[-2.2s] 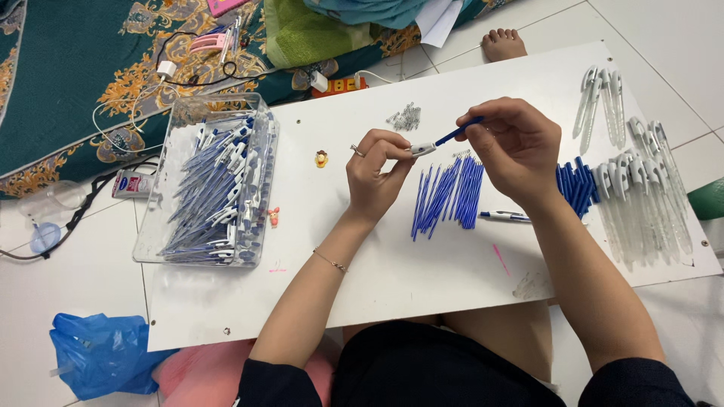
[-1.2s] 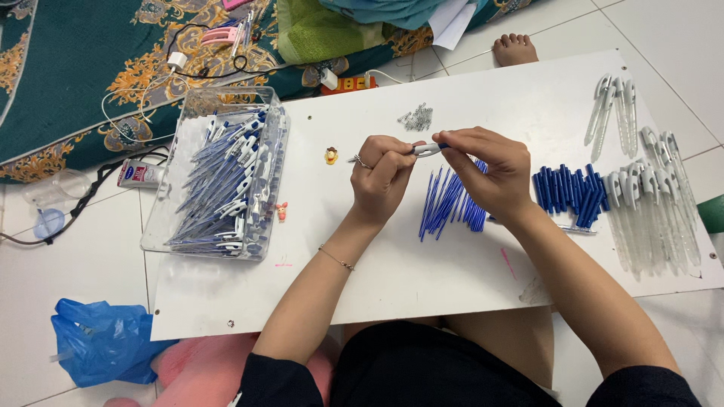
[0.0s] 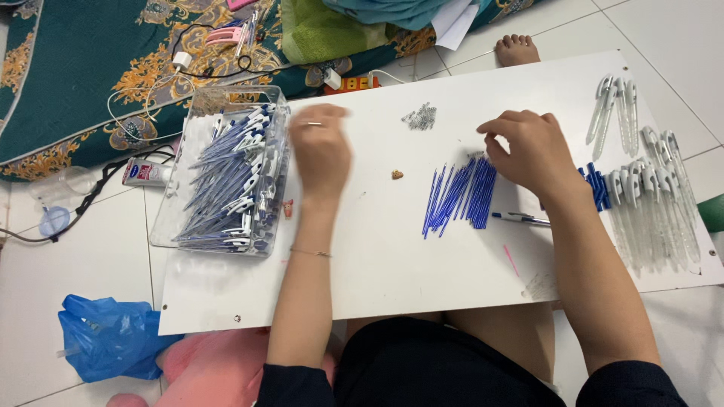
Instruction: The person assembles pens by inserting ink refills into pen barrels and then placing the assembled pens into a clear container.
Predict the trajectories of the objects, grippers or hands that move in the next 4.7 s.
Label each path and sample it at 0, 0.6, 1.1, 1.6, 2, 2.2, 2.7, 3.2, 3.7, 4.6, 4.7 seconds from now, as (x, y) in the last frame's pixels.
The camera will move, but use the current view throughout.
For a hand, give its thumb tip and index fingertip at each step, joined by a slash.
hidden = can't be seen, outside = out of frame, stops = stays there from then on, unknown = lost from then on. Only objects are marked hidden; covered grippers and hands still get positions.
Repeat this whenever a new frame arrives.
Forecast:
thin blue ink refill: hidden hidden hidden hidden hidden hidden (419, 173) (422, 169) (422, 162) (404, 147) (404, 146)
small metal spring: hidden hidden hidden (457, 148) (455, 151) (449, 154) (448, 153) (446, 152) (442, 147) hidden hidden
clear pen barrel with white clip: (604, 118) (604, 118) (604, 118) (604, 118) (604, 118) (604, 118) (604, 118) (604, 118) (567, 112) (505, 103) (500, 108)
left hand: (327, 122)/(343, 117) (414, 147)/(417, 140) (432, 183)/(427, 182) (423, 183)/(421, 176) (425, 185)/(421, 185) (427, 176)/(426, 179) (432, 160)/(431, 166) (432, 157)/(437, 148) (434, 155)/(437, 157) (426, 136)/(428, 129) (425, 136)/(428, 130)
right hand: (491, 142)/(481, 134) (483, 154)/(479, 147) (472, 143)/(466, 133) (464, 151)/(460, 144) (463, 151)/(459, 144) (460, 156)/(452, 148) (456, 150)/(451, 142) (451, 158)/(447, 148) (606, 115)/(635, 106) (509, 104)/(492, 99) (506, 113)/(486, 107)

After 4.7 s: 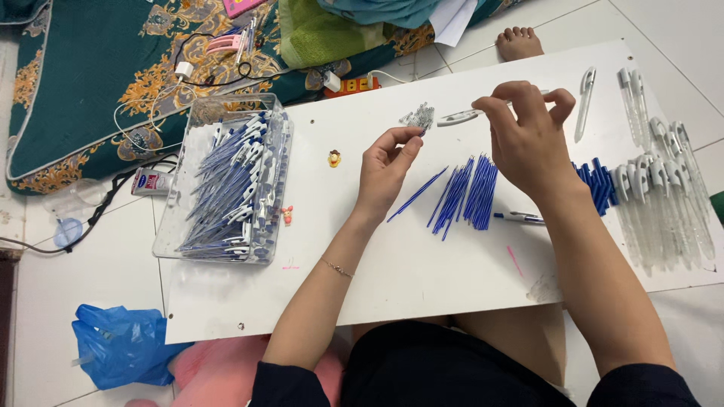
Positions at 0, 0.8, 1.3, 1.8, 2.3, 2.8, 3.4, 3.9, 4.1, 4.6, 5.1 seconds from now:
thin blue ink refill: (398, 149) (410, 157) (408, 164) hidden hidden hidden hidden hidden hidden hidden hidden
clear pen barrel with white clip: (493, 106) (494, 109) (478, 126) (403, 139) (415, 150) (422, 158) (405, 156) stops
short blue pen plunger: hidden hidden hidden hidden hidden (546, 174) (471, 143) (481, 134) (480, 135) (474, 132) hidden
left hand: (419, 139)/(422, 132) (430, 148)/(434, 145) (419, 162)/(422, 150) (416, 170)/(442, 142) (432, 156)/(425, 159) (438, 156)/(428, 158) (430, 147)/(412, 159) (429, 149)/(421, 150) (428, 149)/(424, 149) stops
right hand: (500, 111)/(479, 106) (504, 112)/(479, 111) (504, 127)/(461, 131) (435, 152)/(425, 147) (521, 153)/(535, 152) (550, 185)/(559, 190) (475, 142)/(479, 132) (488, 127)/(492, 125) (482, 127)/(488, 128) (471, 126)/(477, 129) (452, 141)/(461, 153)

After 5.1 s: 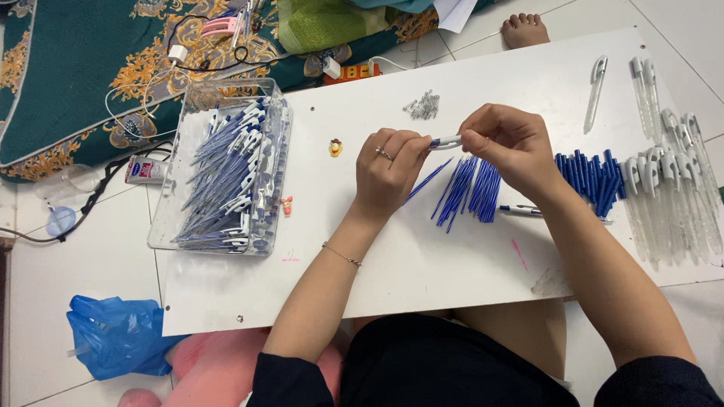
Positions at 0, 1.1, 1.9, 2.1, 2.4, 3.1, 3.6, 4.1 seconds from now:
clear pen barrel with white clip: (416, 146) (412, 143) (218, 152) hidden hidden hidden hidden hidden
thin blue ink refill: (424, 183) (424, 183) (424, 183) (424, 183) (424, 178) (422, 169) (424, 155) (425, 155)
pile of small metal springs: (423, 106) (423, 106) (423, 106) (423, 106) (423, 106) (418, 110) (437, 121) (447, 128)
left hand: (429, 138)/(431, 139) (425, 135)/(425, 133) (242, 151)/(243, 147) (265, 127)/(261, 102) (426, 178)/(417, 174) (416, 173)/(414, 168) (431, 149)/(415, 160) (436, 155)/(428, 143)
right hand: (459, 132)/(469, 144) (449, 145)/(456, 142) (471, 129)/(463, 115) (486, 125)/(476, 120) (527, 108)/(522, 104) (433, 116)/(427, 105) (457, 126)/(452, 112) (461, 133)/(450, 121)

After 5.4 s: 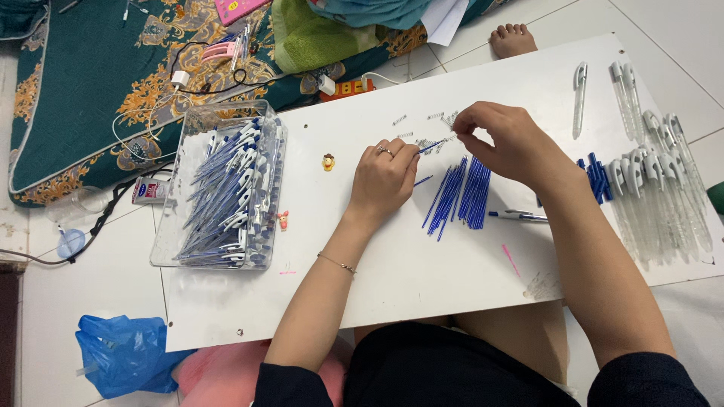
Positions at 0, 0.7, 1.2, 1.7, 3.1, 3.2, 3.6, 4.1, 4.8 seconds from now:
small metal spring: (452, 137) (444, 140) (441, 142) (432, 131) hidden hidden hidden hidden hidden
clear pen barrel with white clip: (579, 99) (579, 99) (579, 99) hidden (479, 113) (479, 113) (426, 142) (385, 156) (399, 151)
left hand: (418, 153)/(417, 151) (420, 155)/(419, 153) (420, 156)/(420, 152) (408, 153)/(422, 136) (411, 149)/(419, 141) (412, 148)/(419, 142) (410, 144)/(421, 138) (409, 150)/(410, 145) (421, 148)/(414, 145)
right hand: (465, 136)/(457, 127) (455, 141)/(447, 137) (458, 139)/(451, 133) (535, 99)/(556, 78) (469, 116)/(463, 112) (470, 115)/(464, 111) (451, 133)/(439, 130) (434, 169)/(426, 150) (523, 191)/(526, 175)

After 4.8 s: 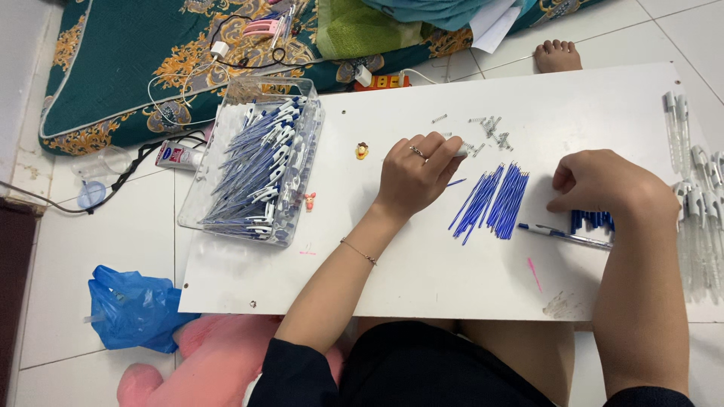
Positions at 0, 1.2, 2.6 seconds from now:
short blue pen plunger: hidden (515, 127) (488, 143)
left hand: (463, 150)/(456, 146) (453, 148)/(467, 130) (459, 150)/(466, 135)
right hand: (555, 209)/(559, 193) (528, 125)/(538, 113) (506, 135)/(499, 139)

